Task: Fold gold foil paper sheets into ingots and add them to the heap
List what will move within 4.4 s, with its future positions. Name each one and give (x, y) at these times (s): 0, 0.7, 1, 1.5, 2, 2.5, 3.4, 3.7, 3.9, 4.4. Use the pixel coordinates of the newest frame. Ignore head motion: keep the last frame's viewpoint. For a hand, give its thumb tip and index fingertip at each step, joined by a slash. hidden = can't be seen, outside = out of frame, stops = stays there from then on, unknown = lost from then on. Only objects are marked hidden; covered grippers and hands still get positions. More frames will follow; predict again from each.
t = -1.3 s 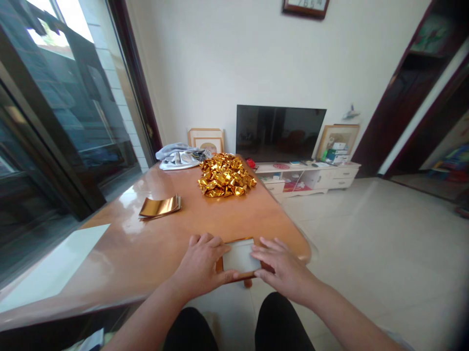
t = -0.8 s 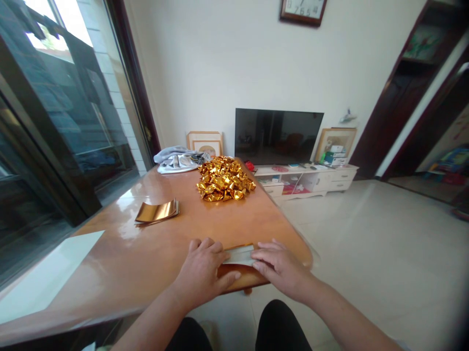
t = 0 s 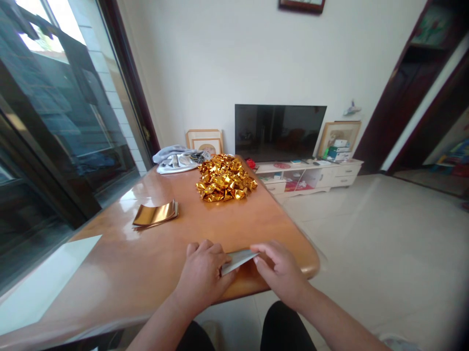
left hand: (236, 269)/(231, 269) (234, 259)/(231, 263) (233, 257)/(232, 262) (234, 253)/(230, 260) (232, 269)/(236, 264) (231, 275)/(236, 266) (236, 277)/(237, 263) (235, 277)/(235, 264) (235, 276)/(236, 264) (238, 280)/(237, 267)
right hand: (259, 260)/(253, 250) (257, 255)/(256, 244) (253, 265)/(249, 262) (251, 267)/(248, 255) (252, 266)/(249, 254) (252, 265)/(250, 254) (254, 264)/(251, 252) (254, 265)/(250, 253) (253, 265)/(250, 253) (249, 275)/(251, 253)

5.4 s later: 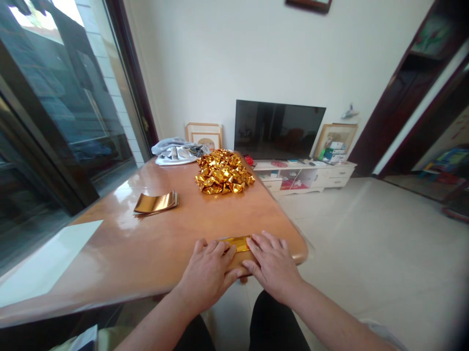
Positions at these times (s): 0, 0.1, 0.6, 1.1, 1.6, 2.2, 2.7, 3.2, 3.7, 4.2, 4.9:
gold foil paper sheet: (237, 245) (238, 245) (234, 245) (236, 245) (236, 246) (233, 247) (233, 246) (234, 246) (232, 244) (229, 245) (226, 238)
left hand: (243, 268)/(237, 256) (242, 271)/(238, 256) (243, 278)/(239, 254) (245, 283)/(238, 256) (248, 285)/(242, 255) (227, 282)/(226, 258) (210, 258)/(212, 255) (219, 243)/(219, 242) (220, 246)/(220, 241) (217, 244)/(220, 242) (218, 242)/(217, 234)
right hand: (246, 261)/(248, 240) (247, 260)/(248, 240) (238, 271)/(240, 250) (254, 259)/(254, 243) (246, 262)/(243, 251) (246, 264)/(243, 251) (245, 262)/(244, 256) (243, 253)/(245, 255) (245, 238)/(243, 233) (242, 240)/(240, 239) (233, 253)/(228, 247)

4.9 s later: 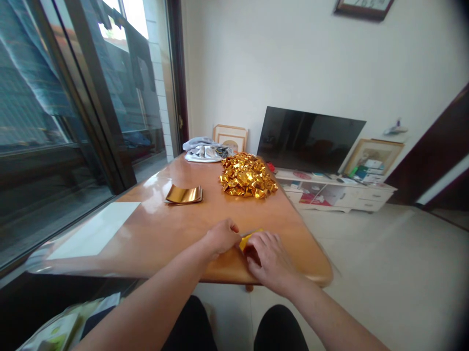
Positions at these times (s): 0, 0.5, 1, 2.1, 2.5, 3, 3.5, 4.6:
left hand: (238, 243)/(238, 235) (241, 243)/(238, 238) (227, 240)/(232, 239) (233, 243)/(232, 248) (233, 242)/(232, 247) (235, 243)/(233, 247) (237, 244)/(243, 243) (238, 243)/(246, 243)
right hand: (253, 257)/(248, 250) (245, 252)/(245, 252) (245, 251)/(244, 253) (251, 242)/(252, 249) (251, 244)/(253, 249) (252, 244)/(254, 249) (252, 244)/(254, 247) (254, 255)/(244, 249)

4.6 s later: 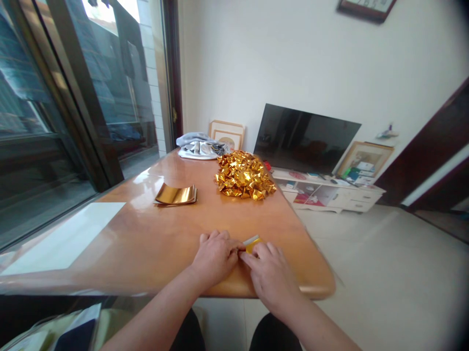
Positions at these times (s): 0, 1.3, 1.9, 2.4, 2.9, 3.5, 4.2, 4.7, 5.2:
gold foil paper sheet: (251, 246) (253, 248) (253, 249) (254, 247) (254, 247) (253, 254) (253, 268) (258, 263) (260, 262)
left hand: (236, 250)/(244, 251) (235, 249)/(244, 249) (235, 250)/(243, 248) (238, 248)/(234, 245) (237, 248)/(234, 247) (242, 251)/(241, 244) (243, 255)/(251, 242) (246, 272)/(257, 271) (255, 282)/(260, 277)
right hand: (253, 264)/(242, 258) (264, 273)/(252, 261) (263, 271)/(251, 263) (264, 270)/(252, 263) (264, 271)/(251, 261) (272, 262)/(267, 248) (266, 271)/(258, 257) (261, 261)/(262, 250) unknown

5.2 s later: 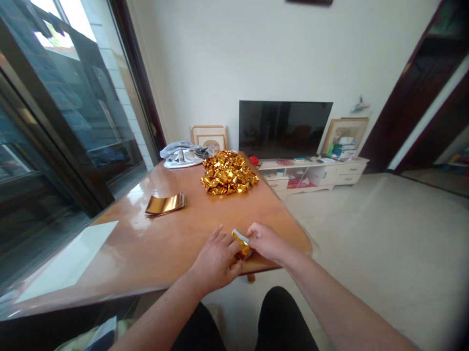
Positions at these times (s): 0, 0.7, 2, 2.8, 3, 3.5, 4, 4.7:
left hand: (240, 262)/(243, 257) (242, 259)/(242, 260) (238, 246)/(235, 252) (240, 245)/(236, 249) (241, 245)/(238, 249) (242, 246)/(247, 250) (241, 246)/(246, 248) (238, 248)/(248, 249)

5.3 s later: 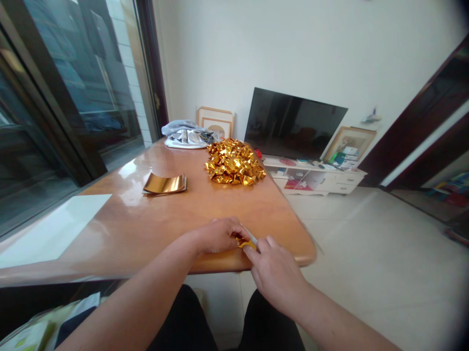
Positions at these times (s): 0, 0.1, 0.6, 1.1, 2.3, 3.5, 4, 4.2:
right hand: (255, 260)/(248, 253) (254, 260)/(248, 253) (252, 259)/(246, 253) (253, 263)/(245, 254) (254, 263)/(243, 251) (259, 271)/(248, 251) (264, 267)/(251, 251) (268, 268)/(255, 244)

